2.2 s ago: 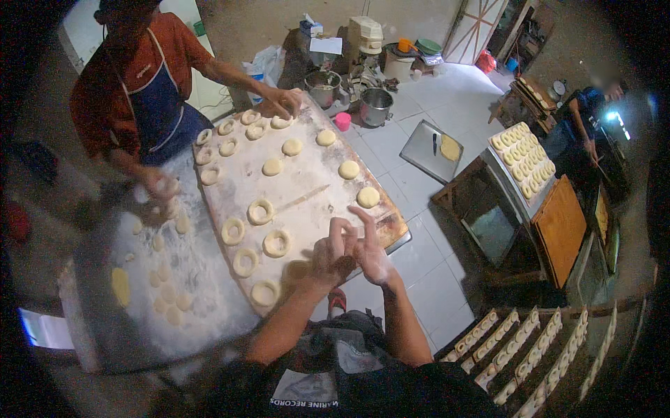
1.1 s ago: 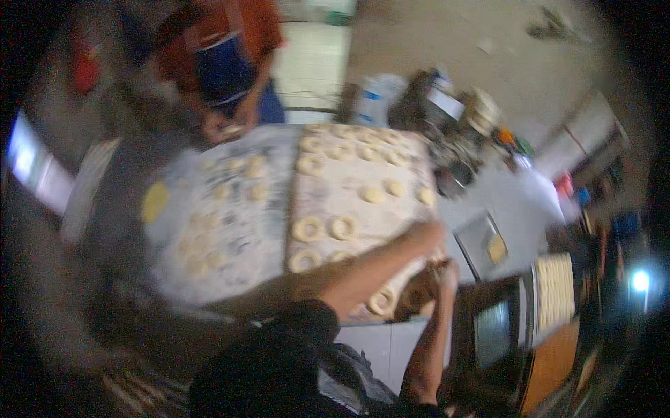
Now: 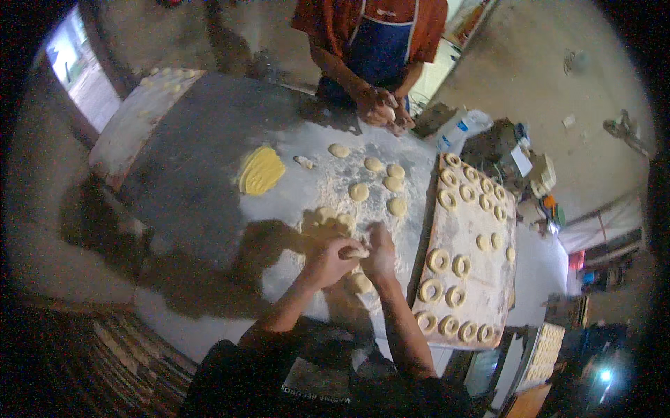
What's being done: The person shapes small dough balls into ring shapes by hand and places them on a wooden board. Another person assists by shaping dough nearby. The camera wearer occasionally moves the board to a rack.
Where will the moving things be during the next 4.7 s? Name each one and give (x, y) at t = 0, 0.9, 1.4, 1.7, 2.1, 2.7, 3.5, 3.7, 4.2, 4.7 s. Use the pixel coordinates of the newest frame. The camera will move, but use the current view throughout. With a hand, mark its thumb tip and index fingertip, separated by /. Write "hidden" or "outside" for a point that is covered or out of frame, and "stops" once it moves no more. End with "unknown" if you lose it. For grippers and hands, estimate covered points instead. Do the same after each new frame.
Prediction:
dough piece: (356, 252) (469, 308) (507, 344) (491, 332) (491, 329) (499, 334) stops
dough piece: (359, 282) (359, 282) (359, 282) (359, 282) (359, 282) (359, 282) (373, 271) (400, 277) (450, 305) (487, 302)
left hand: (356, 254)/(359, 243) (467, 302)/(461, 297) (512, 326)/(506, 324) (506, 317)/(500, 306) (490, 330)/(499, 309) (376, 298)/(370, 288) (367, 276)/(368, 260) (386, 277)/(390, 261) (446, 285)/(444, 291) (486, 293)/(481, 292)
right hand: (356, 250)/(369, 231) (475, 301)/(470, 291) (517, 345)/(512, 330) (505, 326)/(507, 326) (489, 329)/(497, 327) (399, 299)/(395, 287) (373, 269)/(392, 244) (399, 278)/(401, 259) (467, 296)/(463, 284) (491, 299)/(493, 286)

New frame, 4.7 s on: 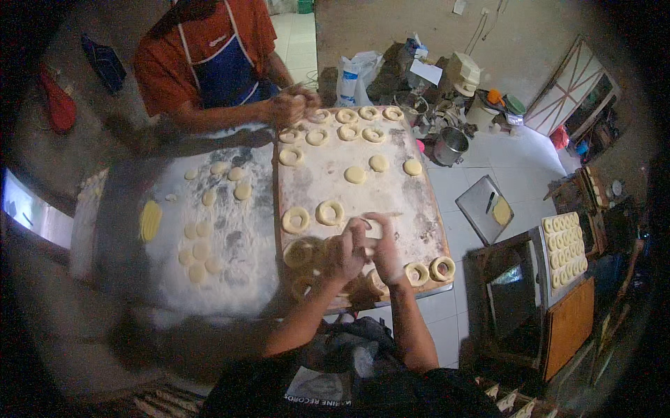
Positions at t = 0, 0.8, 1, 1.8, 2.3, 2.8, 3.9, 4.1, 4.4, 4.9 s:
dough piece: (371, 240) (378, 228) (367, 244) stops
dough piece: (214, 265) (214, 265) (214, 265) (210, 262) (217, 257) (327, 223) (373, 193) (361, 208) stops
left hand: (362, 230)/(363, 231) (365, 245)/(361, 215) (339, 243)/(327, 214) (209, 263)/(205, 256) (211, 249)/(212, 239) (307, 209)/(313, 208) (359, 211)/(355, 186) (333, 215)/(321, 194) (213, 279)/(206, 277) (193, 276)/(190, 268)
right hand: (372, 235)/(373, 218) (383, 246)/(395, 220) (357, 237)/(364, 215) (214, 254)/(207, 232) (219, 246)/(222, 223) (333, 206)/(326, 204) (372, 204)/(388, 184) (341, 202)/(351, 182) (223, 262)/(223, 253) (199, 273)/(192, 255)

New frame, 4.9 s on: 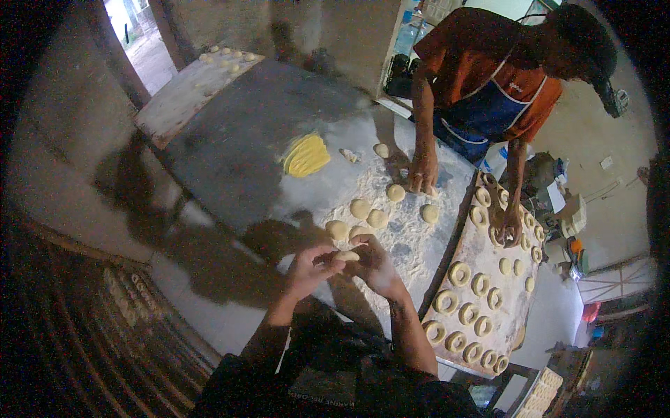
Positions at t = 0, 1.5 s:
dough piece: (348, 255) (506, 340)
left hand: (340, 266)/(336, 252) (519, 332)/(514, 330)
right hand: (349, 267)/(354, 246) (518, 334)/(516, 323)

